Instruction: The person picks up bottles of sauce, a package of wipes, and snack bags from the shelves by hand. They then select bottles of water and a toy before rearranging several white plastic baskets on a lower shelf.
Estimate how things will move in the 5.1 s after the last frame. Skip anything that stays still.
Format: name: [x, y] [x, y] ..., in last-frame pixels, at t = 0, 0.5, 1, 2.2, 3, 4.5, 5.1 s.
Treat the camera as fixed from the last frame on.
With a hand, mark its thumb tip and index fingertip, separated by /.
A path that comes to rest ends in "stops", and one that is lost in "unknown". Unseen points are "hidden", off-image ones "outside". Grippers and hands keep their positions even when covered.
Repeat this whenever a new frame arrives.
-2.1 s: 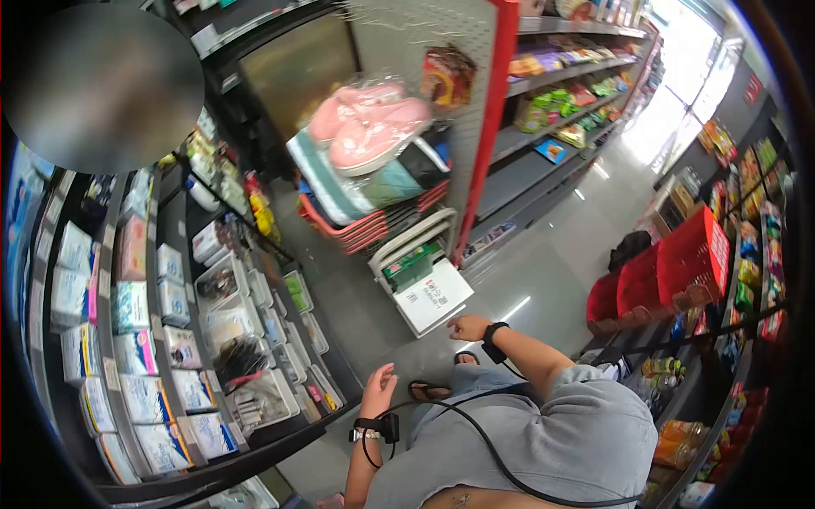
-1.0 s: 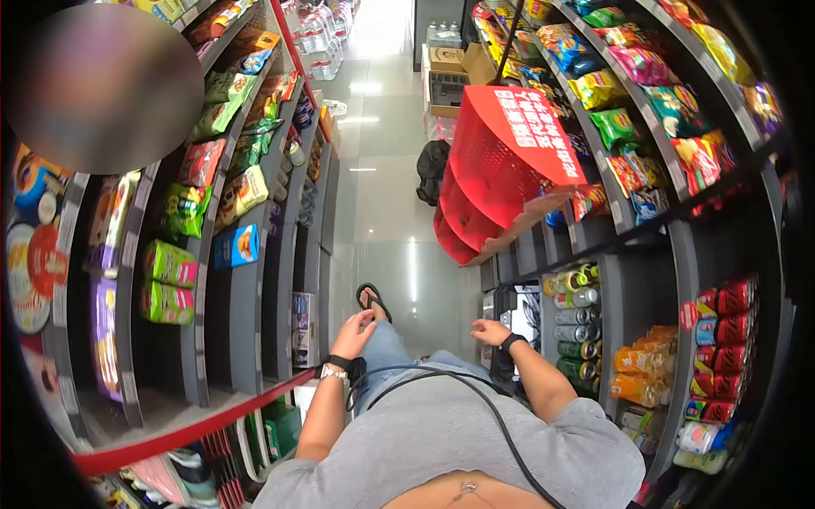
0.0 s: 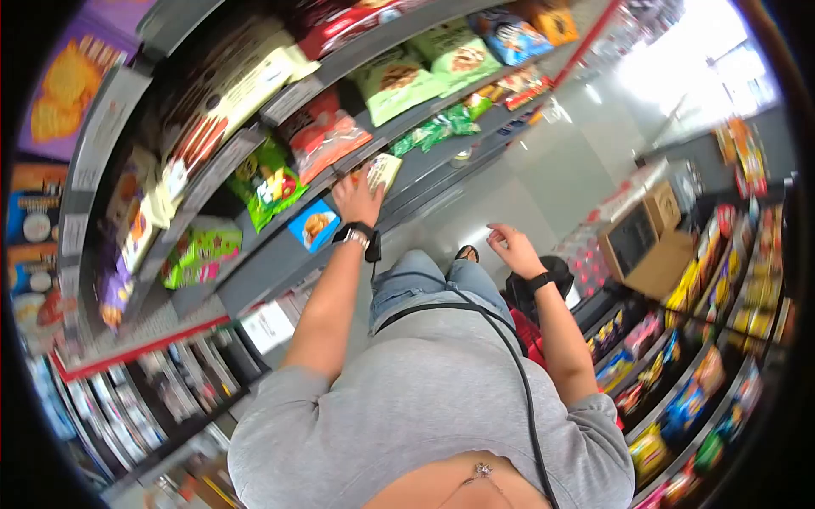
pale yellow snack bag: [382, 172] [378, 180] [364, 189] [357, 196] [356, 195] [356, 195] hidden
dark green snack bag: [423, 136] [423, 136] [423, 136] [396, 160] [402, 161] [402, 161] hidden
left hand: [381, 188]/[368, 165] [363, 200]/[360, 176] [323, 218]/[290, 220] [359, 217]/[336, 195] [369, 233]/[352, 208] [495, 135]/[483, 113] [634, 75]/[642, 73]
right hand: [490, 242]/[490, 229] [419, 204]/[409, 185] [379, 178]/[378, 154] [395, 171]/[395, 146] [405, 141]/[417, 120] [540, 121]/[529, 98] [627, 89]/[624, 84]

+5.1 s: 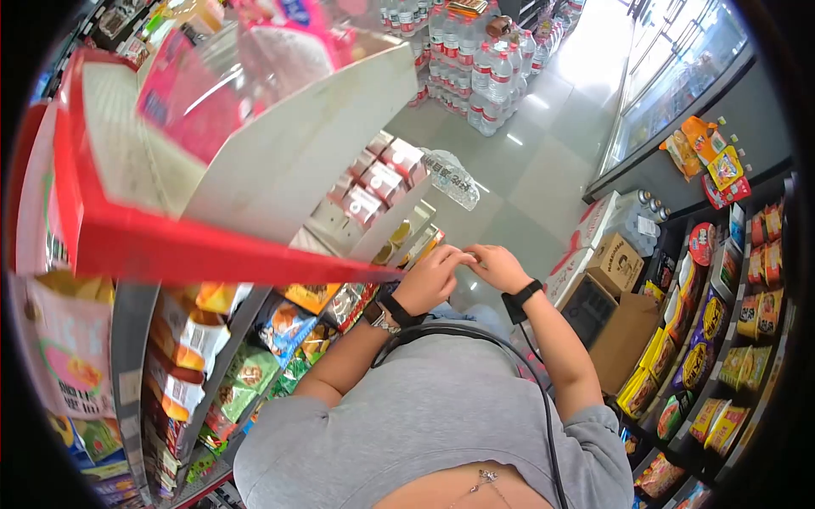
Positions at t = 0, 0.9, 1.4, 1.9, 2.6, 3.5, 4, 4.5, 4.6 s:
mauve soft packet: hidden [241, 22] [241, 22] [241, 22] [244, 8] outside [153, 53] outside outside
left hand: [453, 275]/[468, 261] [502, 124]/[496, 112] [427, 67]/[421, 61] [380, 100]/[368, 101] [373, 66]/[362, 73] [423, 95]/[415, 103] [430, 101]/[421, 108] [423, 98]/[414, 105] [422, 98]/[413, 105]

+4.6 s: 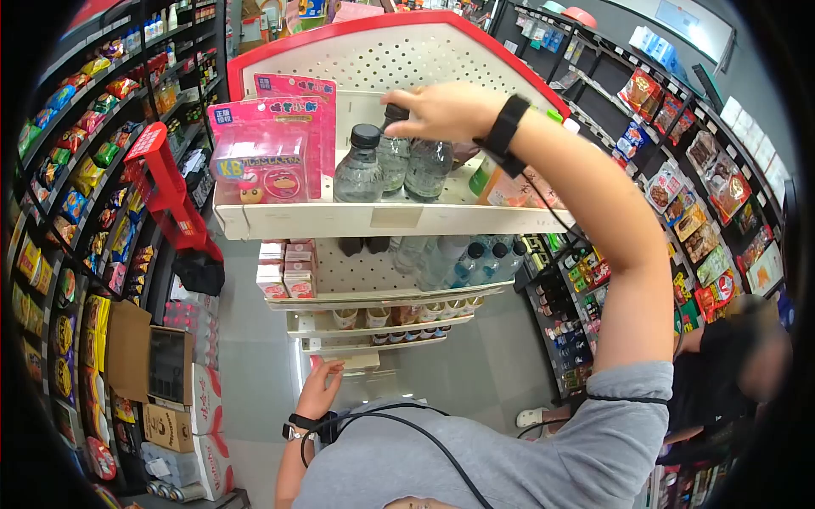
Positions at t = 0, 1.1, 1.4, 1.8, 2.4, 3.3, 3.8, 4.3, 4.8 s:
mauve soft packet: [463, 153] hidden hidden hidden hidden hidden [443, 149] [414, 114] [382, 133]
clear water bottle with black cap: [393, 150] [403, 167] stops
left hand: [339, 377]/[340, 364] [324, 390]/[324, 377] [322, 393]/[323, 379] [322, 397]/[322, 385] [323, 403]/[322, 392] unknown
right hand: [394, 131]/[396, 97] [409, 147]/[406, 119] [442, 124]/[442, 112] [445, 127]/[448, 135] [431, 163]/[440, 166] [438, 153]/[444, 147] [479, 133]/[478, 120] [470, 87]/[459, 72] [439, 109]/[431, 102]

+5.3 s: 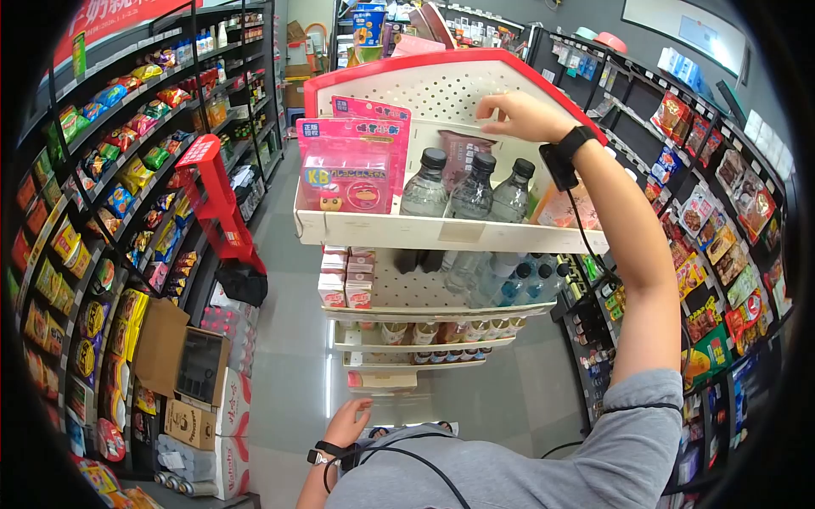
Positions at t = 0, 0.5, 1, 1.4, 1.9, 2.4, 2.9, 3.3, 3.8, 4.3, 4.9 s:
left hand: [369, 413]/[369, 401] [377, 412]/[376, 403] [358, 424]/[357, 413] [361, 427]/[361, 415] [373, 427]/[373, 417] [412, 425]/[414, 415] [478, 415]/[478, 408] [567, 399]/[567, 397] [593, 339]/[591, 340] [584, 294]/[581, 293] [582, 260]/[575, 260]
right hand: [488, 130]/[485, 119] [397, 122]/[400, 105] [359, 109]/[344, 106] [397, 112]/[383, 95] [521, 175]/[505, 166] [523, 201]/[517, 170] [524, 419]/[516, 409] [576, 424]/[573, 419] [593, 365]/[589, 363] [593, 301]/[588, 299] [595, 253]/[590, 252]

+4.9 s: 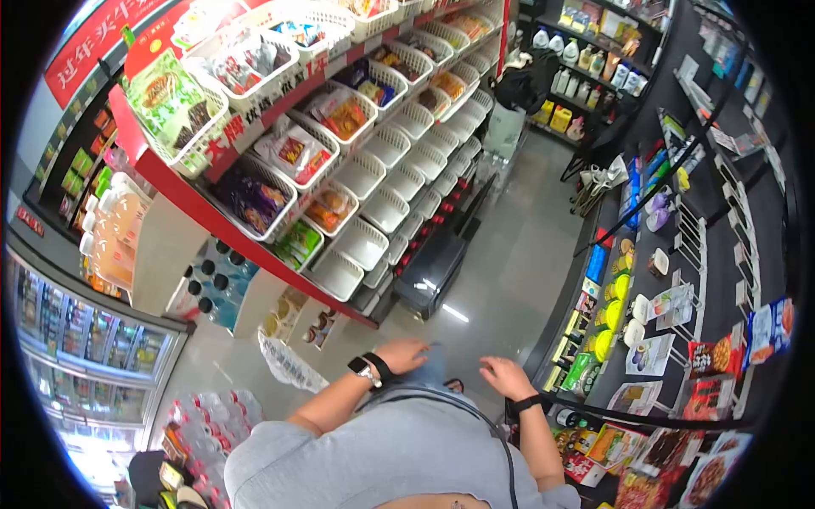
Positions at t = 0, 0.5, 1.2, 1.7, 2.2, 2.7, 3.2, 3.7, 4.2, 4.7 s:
white plastic basket: hidden hidden [482, 98] [482, 98] [482, 98] [482, 98] [482, 98] [483, 92] [488, 85] [502, 88]
left hand: [426, 359]/[428, 349] [458, 270]/[457, 263] [462, 244]/[453, 241] [508, 190]/[500, 189] [488, 176]/[481, 176] [473, 191]/[472, 189] [498, 161]/[493, 161] [518, 168]/[512, 169] [513, 148]/[509, 148] [511, 132]/[507, 133]
right hand: [482, 372]/[483, 362] [500, 295]/[499, 289] [502, 204]/[494, 199] [540, 183]/[534, 184] [518, 170]/[511, 171] [498, 144]/[491, 141] [486, 114]/[485, 118] [482, 103]/[480, 108] [490, 100]/[492, 103] [521, 110]/[519, 113]

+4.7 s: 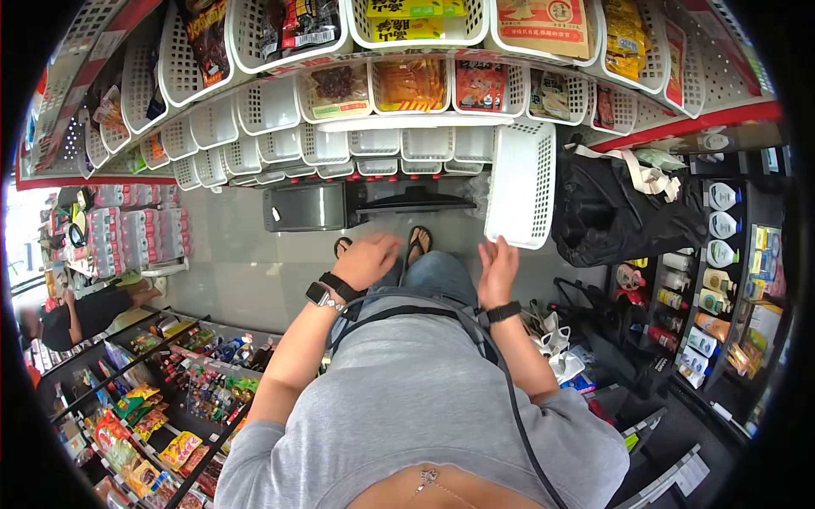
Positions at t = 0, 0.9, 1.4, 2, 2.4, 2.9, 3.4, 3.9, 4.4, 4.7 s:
white plastic basket: [522, 182] [485, 153] [496, 137] [495, 160] [492, 140] [486, 143] [490, 171] [469, 207] [473, 199] [451, 194]
white plastic basket: [474, 144] [491, 142] [501, 141] [499, 166] [491, 145] [487, 147] [491, 175] [471, 213] [477, 204] [455, 200]
white plastic basket: [427, 144] [427, 144] [427, 144] [427, 144] [427, 144] [485, 149] [489, 177] [464, 213] [469, 204] [447, 200]
white plastic basket: [374, 141] [374, 141] [374, 141] [374, 141] [374, 141] [374, 141] [374, 141] [428, 146] [428, 147] [420, 162]
left hand: [394, 252]/[398, 243] [361, 264]/[362, 255] [350, 268]/[352, 257] [373, 241]/[377, 233] [428, 236]/[434, 227] [401, 243]/[407, 235] [411, 182]/[406, 176] [420, 166]/[416, 169] [424, 162]/[414, 163] [424, 208]/[417, 205]
right hand: [502, 238]/[500, 233] [473, 176]/[468, 174] [486, 144]/[484, 150] [489, 194]/[485, 195] [481, 154]/[479, 158] [503, 137]/[508, 145] [508, 196]/[508, 197] [498, 251]/[500, 242] [496, 249]/[499, 237] [480, 235]/[481, 228]

